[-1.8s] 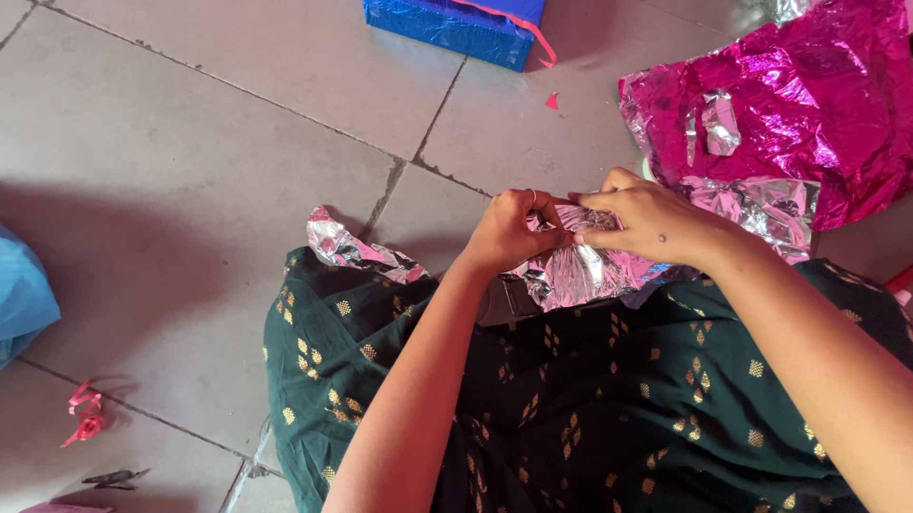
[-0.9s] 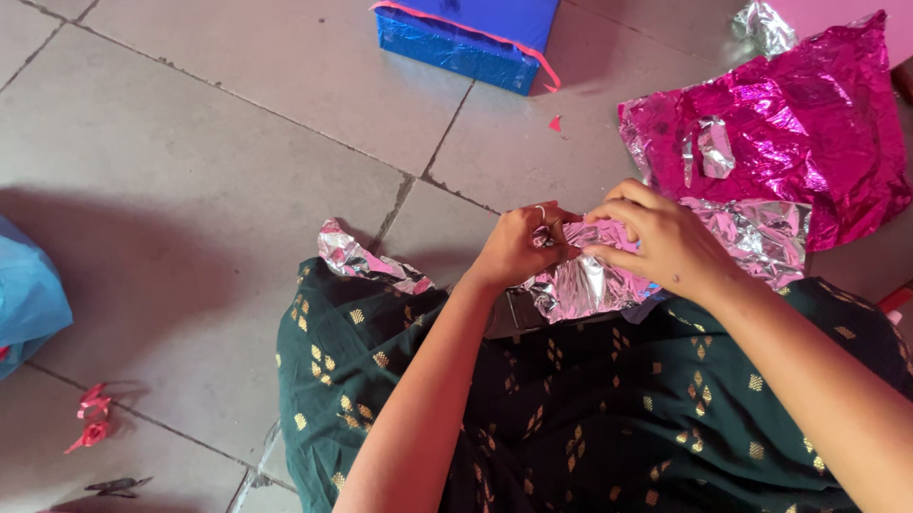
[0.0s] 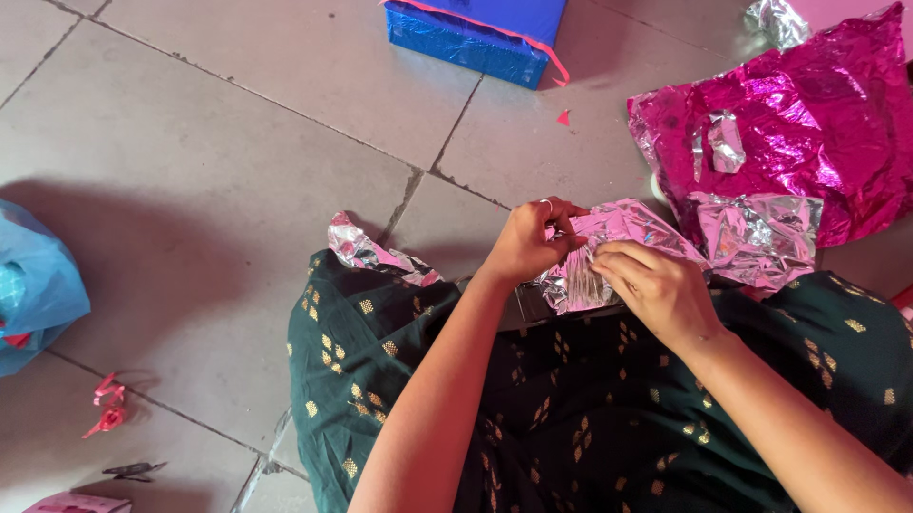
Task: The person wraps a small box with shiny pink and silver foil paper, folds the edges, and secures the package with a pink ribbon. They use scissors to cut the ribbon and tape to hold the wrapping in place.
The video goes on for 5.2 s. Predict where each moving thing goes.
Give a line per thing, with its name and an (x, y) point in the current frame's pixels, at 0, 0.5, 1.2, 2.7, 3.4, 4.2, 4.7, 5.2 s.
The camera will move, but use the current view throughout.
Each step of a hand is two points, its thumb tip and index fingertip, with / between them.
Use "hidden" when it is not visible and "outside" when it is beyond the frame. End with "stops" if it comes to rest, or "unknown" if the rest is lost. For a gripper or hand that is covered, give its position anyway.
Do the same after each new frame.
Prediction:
small box wrapped in silver foil: (573, 274) (578, 271) (588, 274) (586, 264) (584, 257) (581, 263) (591, 259) (580, 261)
left hand: (583, 241)/(570, 239) (583, 238)/(569, 240) (580, 240)/(564, 240) (569, 265)/(522, 217) (589, 274)/(526, 209) (578, 271)/(523, 210) (568, 307)/(552, 224) (572, 321)/(577, 232)
right hand: (596, 269)/(599, 260) (626, 310)/(609, 294) (619, 353)/(600, 310) (622, 237)/(630, 214) (580, 245)/(587, 230) (598, 259)/(575, 232) (596, 271)/(573, 239) (580, 291)/(573, 269)

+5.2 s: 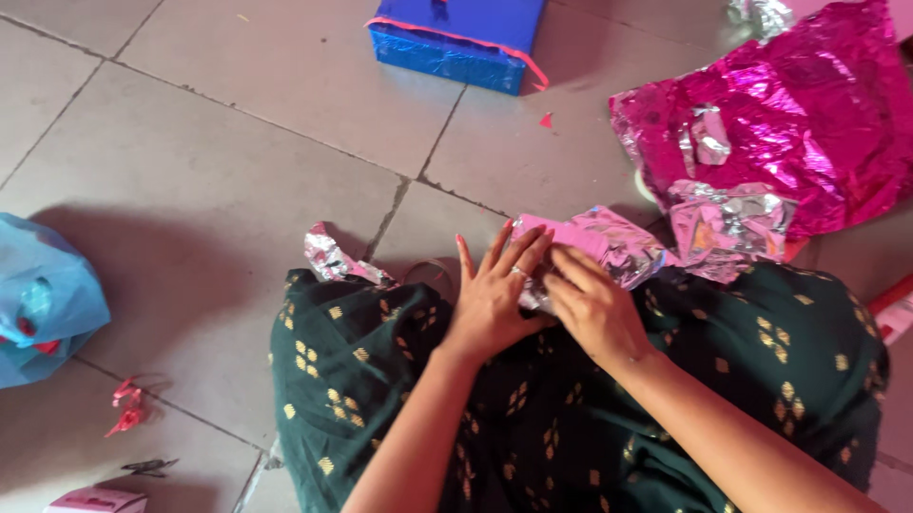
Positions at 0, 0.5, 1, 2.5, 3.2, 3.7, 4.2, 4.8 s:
small box wrapped in silver foil: (545, 259) (551, 252) (540, 210) (534, 202) stops
roll of tape: (428, 279) (435, 289) (440, 296) (584, 166) (592, 170) (587, 173) (587, 186) (586, 184)
left hand: (549, 319)/(545, 231) (478, 246)/(457, 213) (428, 262)/(426, 255) (566, 170)/(578, 152) (569, 155)/(578, 151) (573, 154)/(584, 172) (579, 143)/(593, 165) (581, 145)/(597, 168)
right hand: (553, 288)/(544, 267) (558, 297)/(551, 268) (549, 245)/(546, 224) (609, 194)/(597, 201) (625, 197)/(609, 201) (625, 202)/(606, 211) (619, 202)/(604, 215) (617, 200)/(603, 212)

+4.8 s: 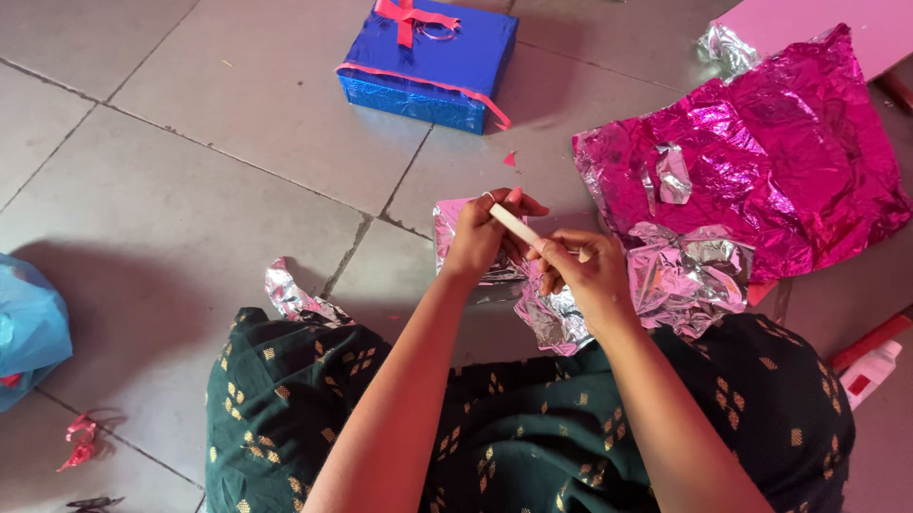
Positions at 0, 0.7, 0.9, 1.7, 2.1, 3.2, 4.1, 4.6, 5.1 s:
roll of tape: (518, 228) (538, 224) (531, 223) (527, 216) (531, 224) (573, 223) (562, 235) stops
left hand: (515, 190)/(536, 210) (520, 202)/(531, 202) (512, 198)/(531, 206) (513, 203)/(524, 214) (516, 204)/(529, 206) (554, 250)/(554, 240) (549, 257)/(551, 249) stops
right hand: (546, 245)/(535, 256) (567, 233)/(554, 247) (559, 238)/(542, 251) (554, 237)/(541, 257) (554, 244)/(549, 272) (564, 235)/(559, 228) (573, 249)/(563, 237) stops

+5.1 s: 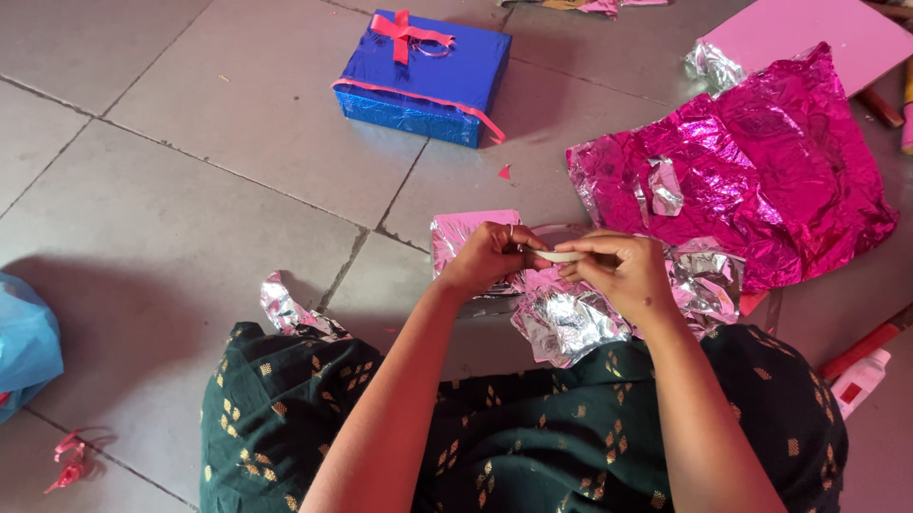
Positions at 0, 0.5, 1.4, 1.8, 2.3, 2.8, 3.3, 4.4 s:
roll of tape: (564, 245) (562, 243) (549, 211) (555, 214) (548, 216) (556, 228) stops
crumpled silver foil piece: (695, 286) (695, 286) (672, 284) (669, 293) stops
left hand: (544, 266)/(547, 256) (544, 266)/(548, 257) (536, 245)/(547, 235) (540, 248)/(554, 236) (541, 256)/(551, 247) (545, 261)/(553, 253) (548, 255)/(555, 244) (551, 261)/(557, 250)
right hand: (577, 259)/(561, 247) (579, 252)/(563, 247) (600, 328)/(620, 310) (580, 237)/(589, 223) (563, 235)/(567, 228) (615, 226)/(623, 222) (574, 238)/(582, 233) (574, 242)/(586, 239)

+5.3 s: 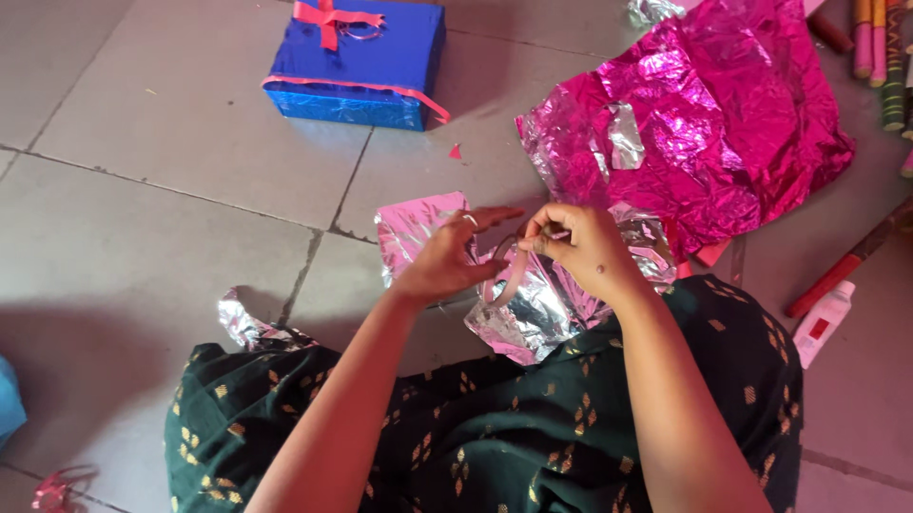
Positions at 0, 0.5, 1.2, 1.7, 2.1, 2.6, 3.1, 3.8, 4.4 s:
roll of tape: (505, 272) (484, 285) (480, 290) (481, 286) (476, 296) (470, 299) (462, 297) stops
crumpled silver foil piece: (632, 256) (632, 256) (632, 256) (632, 256) (632, 256) (632, 256) (632, 256) (689, 245) (598, 214)
left hand: (498, 270)/(509, 216) (503, 263)/(509, 228) (489, 269)/(505, 238) (488, 263)/(505, 240) (488, 271)/(496, 258) (476, 272)/(500, 262) (467, 276)/(512, 242) (486, 273)/(507, 234) (485, 272)/(505, 234)
right hand: (525, 247)/(533, 242) (521, 244)/(521, 246) (522, 242)/(518, 230) (518, 229)/(511, 222) (523, 224)/(519, 220) (517, 227)/(515, 222) (521, 231)/(518, 222) (674, 235)/(677, 239) (582, 260)/(581, 255)

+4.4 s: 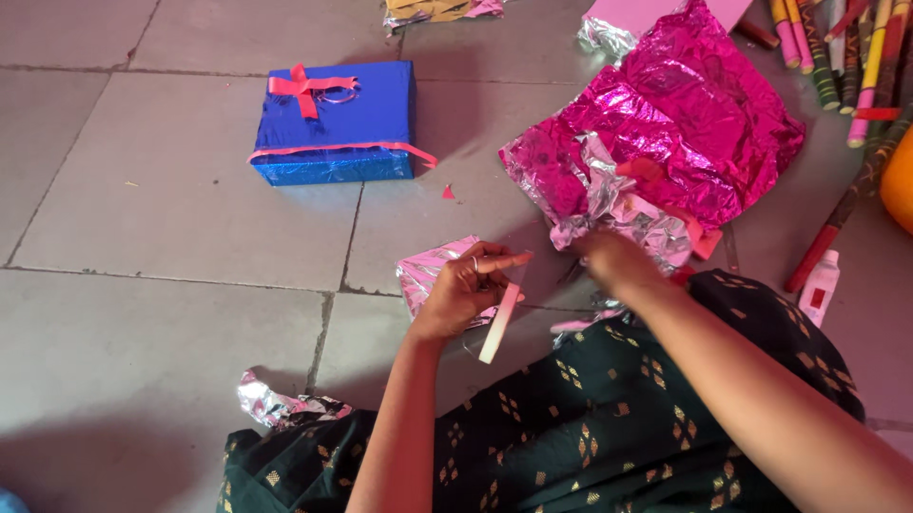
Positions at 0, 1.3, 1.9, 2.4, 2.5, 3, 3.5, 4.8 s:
metal scissors: hidden (533, 285) (519, 304) (536, 293) (546, 294) (641, 254) (665, 292) (579, 309)
silver foil piece: (592, 322) (592, 322) (592, 322) (592, 322) (592, 322) (626, 319) (583, 305) (583, 305)
right hand: (589, 269)/(586, 265) (551, 306)/(565, 293) (525, 325)/(534, 304) (552, 322)/(553, 308) (562, 322)/(567, 302) (669, 295)/(644, 282) (686, 326)/(645, 305) (648, 341)/(596, 340)

